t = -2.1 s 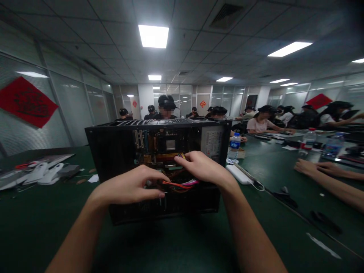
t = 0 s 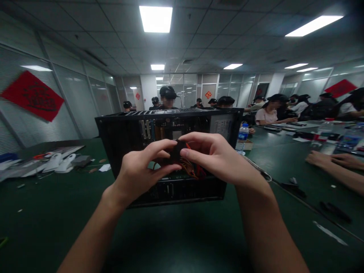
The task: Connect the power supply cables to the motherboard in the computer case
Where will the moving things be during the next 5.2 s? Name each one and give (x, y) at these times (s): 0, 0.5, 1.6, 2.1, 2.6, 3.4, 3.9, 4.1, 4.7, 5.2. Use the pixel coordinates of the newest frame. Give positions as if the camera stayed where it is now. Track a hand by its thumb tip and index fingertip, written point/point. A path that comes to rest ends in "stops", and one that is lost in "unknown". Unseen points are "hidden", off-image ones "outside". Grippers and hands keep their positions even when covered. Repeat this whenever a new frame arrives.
multicolored power cable bundle with connector: (188, 162) (183, 161) (175, 157) (180, 168) stops
left hand: (179, 169)/(173, 144) (175, 168)/(171, 136) (166, 153)/(166, 145) (171, 157)/(172, 157) (174, 160)/(175, 159) unknown
right hand: (179, 153)/(172, 146) (172, 152)/(164, 139) (177, 143)/(167, 130) (188, 161)/(187, 162) (188, 166)/(187, 163) (187, 167)/(186, 164) (187, 167)/(186, 165) (187, 167)/(186, 166) (188, 168)/(187, 166) (189, 165)/(187, 162)

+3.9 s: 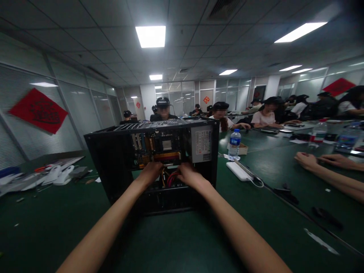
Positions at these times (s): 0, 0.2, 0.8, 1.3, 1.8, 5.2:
right hand: (178, 176)/(178, 174) (178, 176)/(178, 175) (179, 177)/(179, 175) (180, 175)/(179, 171) (170, 168)/(170, 168) (176, 166)/(176, 168)

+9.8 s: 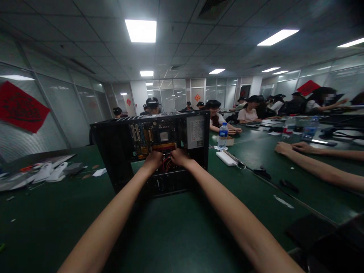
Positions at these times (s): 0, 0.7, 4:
black open computer case: (155, 155) (155, 155) (59, 172)
right hand: (172, 157)/(172, 157) (172, 157)/(171, 158) (104, 206)/(113, 190)

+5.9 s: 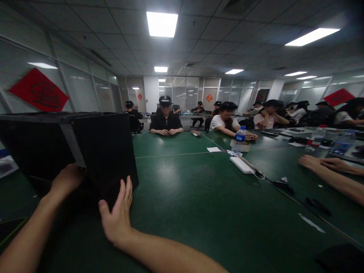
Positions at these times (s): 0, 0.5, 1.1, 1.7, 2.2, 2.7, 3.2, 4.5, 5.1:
black open computer case: (77, 159) (78, 158) (76, 161) (143, 159) (166, 158) (169, 153) (172, 155) (174, 156) (172, 159)
left hand: (87, 170)/(85, 173) (65, 170)/(70, 176) (59, 194)/(56, 186) (126, 188)/(116, 182) (141, 202)/(142, 186) (138, 198)/(141, 189) (139, 198)/(142, 190) (130, 182)/(129, 178) (124, 193)/(118, 180)
right hand: (101, 204)/(120, 180) (80, 209)/(62, 204) (105, 205)/(97, 199) (184, 190)/(171, 183) (203, 187)/(204, 180) (201, 186)/(206, 179) (213, 177)/(223, 164) (226, 168)/(226, 158) (187, 179)/(184, 177)

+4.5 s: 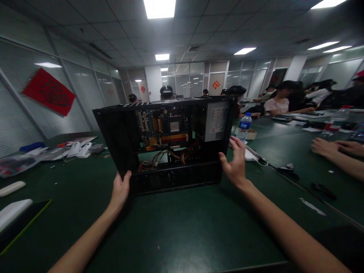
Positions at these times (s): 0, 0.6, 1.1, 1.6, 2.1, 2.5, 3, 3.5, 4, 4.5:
multicolored power cable bundle with connector: (181, 156) (180, 157) (175, 154) (183, 146) (178, 161) (192, 151) (185, 154) (179, 157) (178, 159) (176, 158)
left hand: (131, 170)/(131, 167) (126, 180)/(120, 168) (157, 170)/(159, 152) (175, 150)/(176, 142) (175, 158)/(177, 140) (170, 164)/(173, 157) (175, 155)/(173, 140) (174, 158)/(176, 135) (172, 160)/(178, 135) (171, 157)/(173, 133)
right hand: (222, 155)/(223, 145) (186, 167)/(184, 166) (173, 139)/(173, 145) (181, 139)/(185, 148) (172, 150)/(168, 144) (194, 134)/(188, 124) (183, 144)/(176, 135) (174, 148)/(173, 147) (172, 149)/(167, 147) (167, 151)/(161, 145)

